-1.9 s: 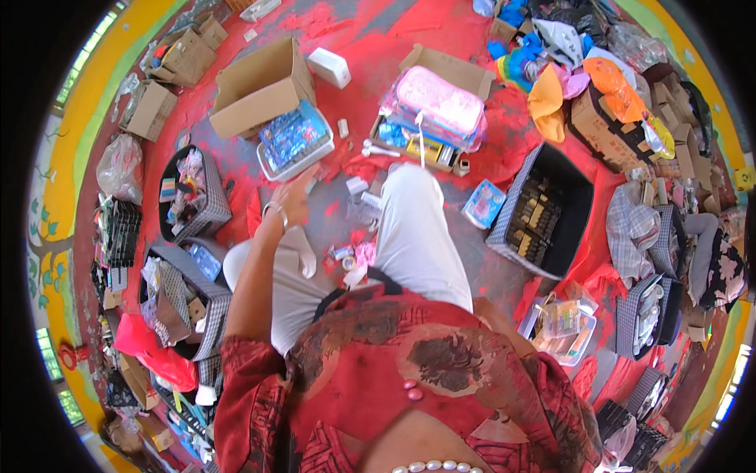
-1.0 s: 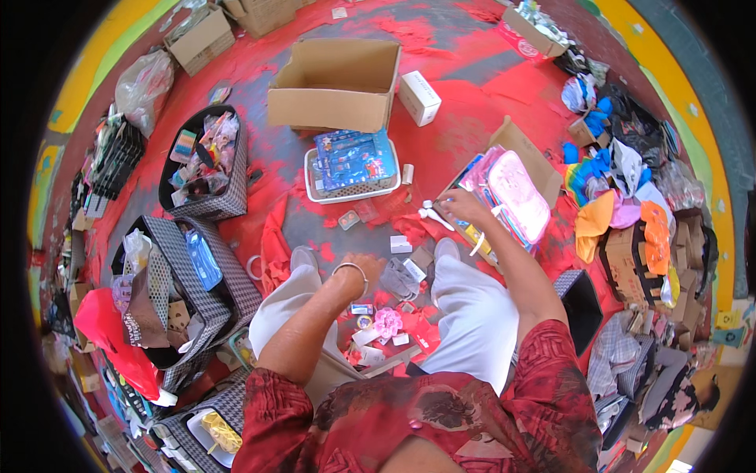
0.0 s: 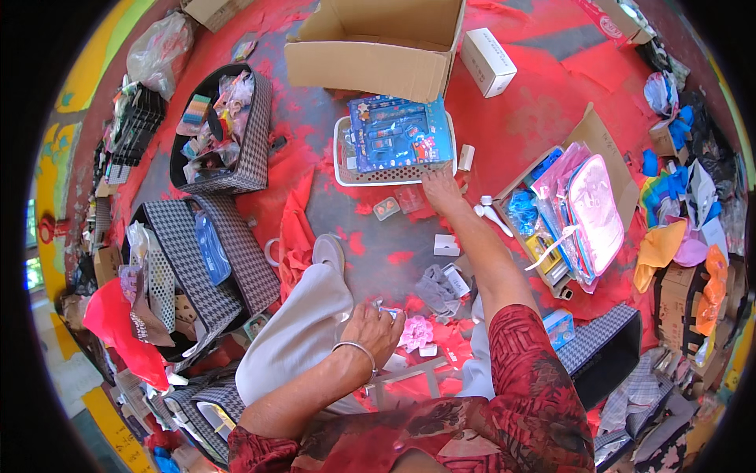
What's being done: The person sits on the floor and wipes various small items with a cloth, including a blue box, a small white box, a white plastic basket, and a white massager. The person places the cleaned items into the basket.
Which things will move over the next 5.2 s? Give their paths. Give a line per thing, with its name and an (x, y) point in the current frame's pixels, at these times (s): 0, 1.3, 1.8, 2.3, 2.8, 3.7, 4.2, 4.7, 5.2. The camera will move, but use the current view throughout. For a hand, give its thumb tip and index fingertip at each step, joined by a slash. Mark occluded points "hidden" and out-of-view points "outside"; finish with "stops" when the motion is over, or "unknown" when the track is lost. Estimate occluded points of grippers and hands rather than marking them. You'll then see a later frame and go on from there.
white plastic basket: (395, 163) (426, 212) stops
large flat blue stationery pack: (400, 134) (422, 186) (438, 148) (511, 177) (474, 263) (451, 164) (453, 165) (564, 207) (489, 228)
left hand: (388, 338)/(397, 312) (386, 334)/(395, 308) (384, 331)/(394, 308) (425, 265)/(399, 213) (429, 250)/(429, 222) (358, 216)/(385, 197) (384, 228)/(392, 201) (470, 331)/(459, 328) (402, 256)/(432, 230)
right hand: (432, 188)/(428, 178) (414, 220)/(413, 201) (460, 186)/(465, 177) (552, 190)/(545, 170) (540, 230)/(524, 220) (467, 241)/(460, 225) (514, 229)/(500, 225) (592, 243)/(579, 229) (518, 239)/(509, 227)

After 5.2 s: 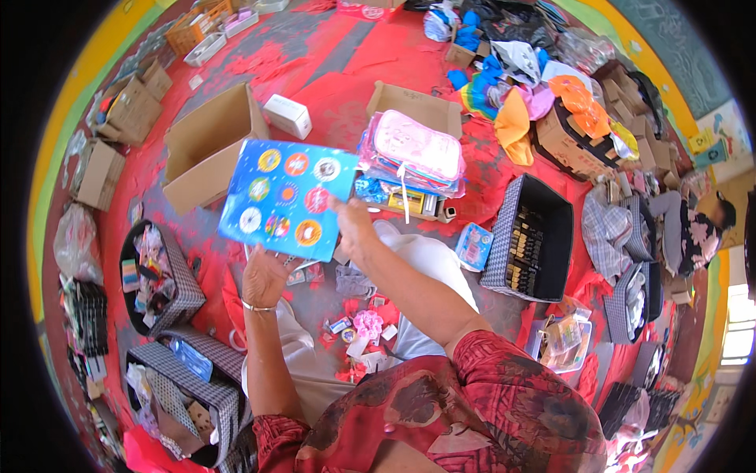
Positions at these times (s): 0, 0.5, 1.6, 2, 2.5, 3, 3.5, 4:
large flat blue stationery pack: (289, 199) (273, 210) (250, 224) (249, 227) (258, 223) (267, 213) (244, 224) (225, 233)
small light blue cartoon box: (474, 246) (474, 246) (474, 246) (473, 247) (472, 252) (471, 182) (258, 183) (240, 214)
left hand: (260, 242)/(273, 224) (264, 242)/(265, 231) (241, 256)/(242, 246) (238, 255)/(237, 250) (249, 256)/(248, 245) (257, 242)/(259, 232) (234, 240)/(247, 225) (223, 247)/(238, 229)
right hand: (328, 196)/(323, 196) (311, 204)/(307, 210) (465, 264)/(463, 270) (469, 258)/(467, 264) (471, 270)/(468, 272) (482, 205)/(479, 197) (294, 180)/(294, 163) (277, 216)/(282, 191)

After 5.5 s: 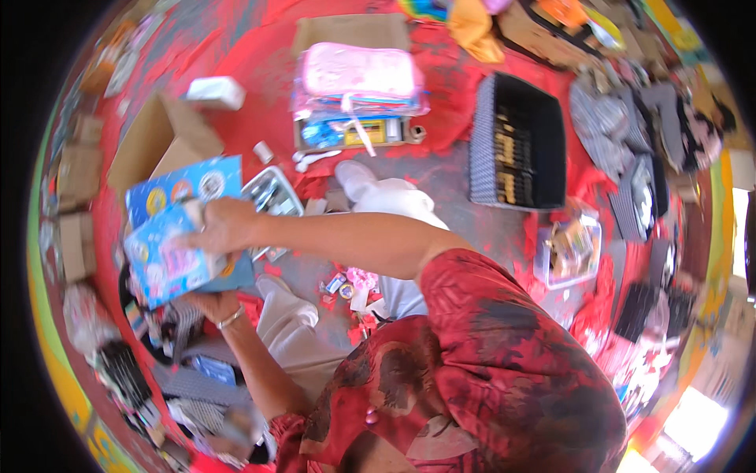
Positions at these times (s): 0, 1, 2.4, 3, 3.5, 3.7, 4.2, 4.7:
large flat blue stationery pack: (189, 201) (190, 193) (276, 91) (422, 167) (437, 195) (445, 191) (445, 159) hidden
small light blue cartoon box: (172, 252) (176, 232) (291, 54) (446, 152) (451, 178) (455, 172) (447, 161) hidden
left hand: (171, 280)/(185, 244) (181, 281)/(189, 242) (183, 275)/(194, 239) (195, 268)/(202, 240) (199, 269)/(206, 242) (200, 271)/(207, 244) (205, 262)/(210, 244) (203, 276)/(199, 267)
right hand: (180, 243)/(219, 243) (200, 214)/(204, 190) (342, 65)/(326, 58) (463, 167)/(457, 163) (462, 192)/(459, 189) (465, 186)/(458, 184) (462, 185)/(456, 187) (330, 181)/(319, 176)

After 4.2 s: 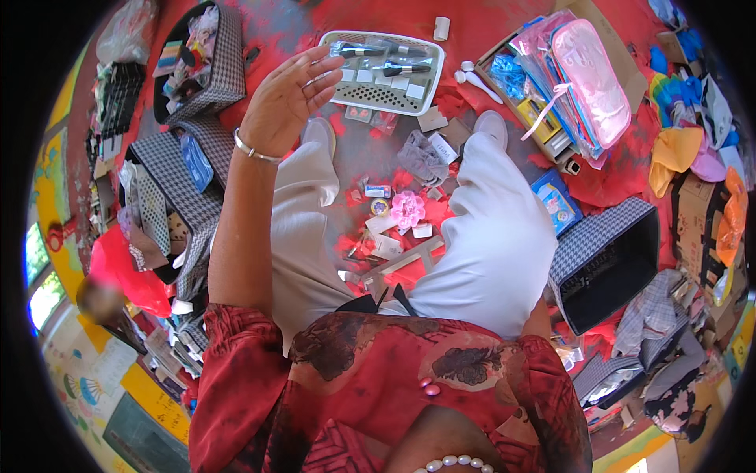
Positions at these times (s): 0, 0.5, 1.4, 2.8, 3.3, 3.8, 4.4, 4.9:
grey cloth: (422, 158) (422, 158) (347, 66) (440, 198) (426, 183) (463, 199) (388, 146) (447, 171)
small white carton with open flap: (445, 145) (445, 145) (445, 145) (445, 145) (441, 152) (436, 125) (373, 74) (371, 86)
left hand: (299, 63)/(323, 49) (280, 73)/(282, 60) (267, 57)/(302, 35) (259, 64)/(285, 49) (273, 76)/(293, 62) (321, 78)/(326, 63) (355, 106)/(343, 75) (320, 110)/(336, 95)
right hand: (544, 235)/(537, 229) (488, 124)/(481, 107) (357, 53)/(335, 38) (436, 173)/(441, 182) (429, 166)/(464, 182) (424, 154)/(471, 142) (381, 108)/(434, 69) (411, 146)/(420, 90)

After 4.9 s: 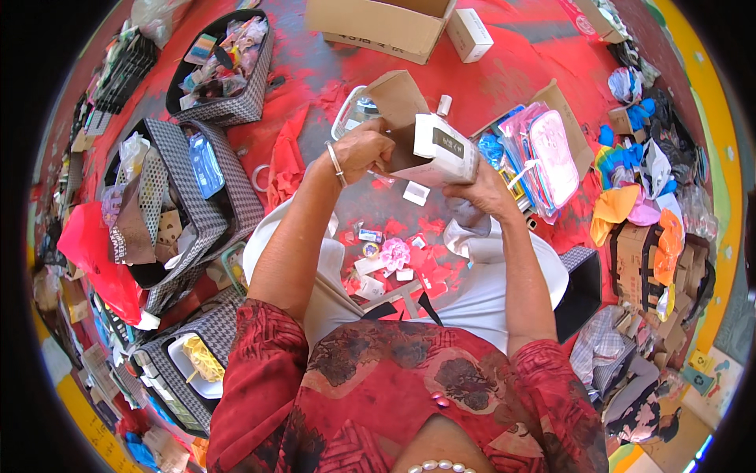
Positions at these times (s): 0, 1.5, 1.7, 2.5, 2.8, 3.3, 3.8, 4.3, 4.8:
grey cloth: (468, 213) (393, 295) (425, 244) (346, 154) (339, 154) (346, 150) (337, 146) (340, 141) (364, 142)
small blue and white packet: (370, 235) (370, 235) (370, 235) (370, 235) (370, 235) (370, 235) (381, 217) (397, 193) (420, 158)
small tape rolls: (371, 250) (371, 250) (371, 250) (371, 250) (371, 250) (401, 219) (358, 228) (389, 205) (441, 170)
left hand: (388, 151)/(397, 142) (363, 121)/(363, 106) (370, 123)/(370, 106) (347, 109)/(347, 104) (340, 111)/(341, 107) (343, 111)/(344, 108) (334, 121)/(340, 113) (337, 120)/(342, 118) (367, 108)/(374, 127)
right hand: (447, 192)/(453, 155) (387, 284)/(389, 284) (420, 231)/(419, 236) (375, 233)/(374, 233) (366, 263)/(364, 256) (398, 215)/(401, 214) (366, 239)/(366, 231) (378, 234)/(378, 229) (435, 165)/(422, 143)

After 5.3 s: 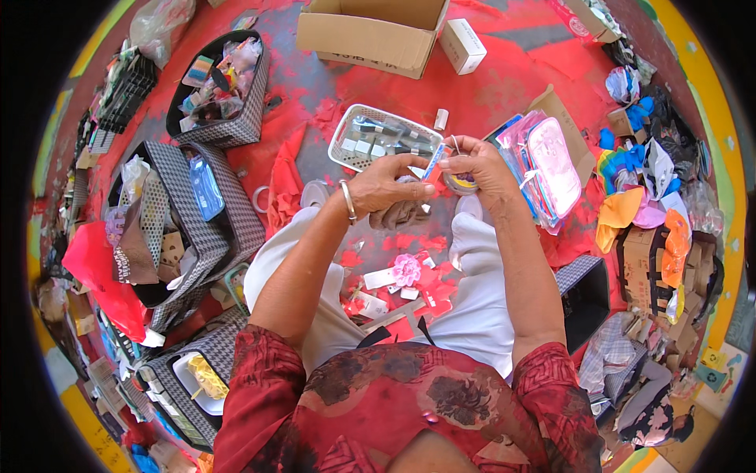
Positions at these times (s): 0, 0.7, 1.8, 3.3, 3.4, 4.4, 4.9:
grey cloth: (399, 210) (410, 184) (389, 166) stops
small blue and white packet: (433, 162) (451, 142) (405, 116) (403, 112) (403, 112) (405, 117) (399, 112)
small tape rolls: (462, 181) (487, 172) (468, 150) (460, 125) (461, 125) (496, 110) (480, 114)
left hand: (431, 190)/(430, 172) (437, 173)/(430, 120) (376, 123)/(403, 128) (368, 121)/(396, 121) (369, 121)/(396, 121) (370, 122)/(394, 123) (366, 118)/(390, 116)
right hand: (443, 160)/(442, 144) (472, 154)/(468, 124) (476, 130)/(457, 128) (497, 114)/(459, 109) (498, 114)/(459, 108) (497, 125)/(516, 79) (485, 128)/(506, 83)

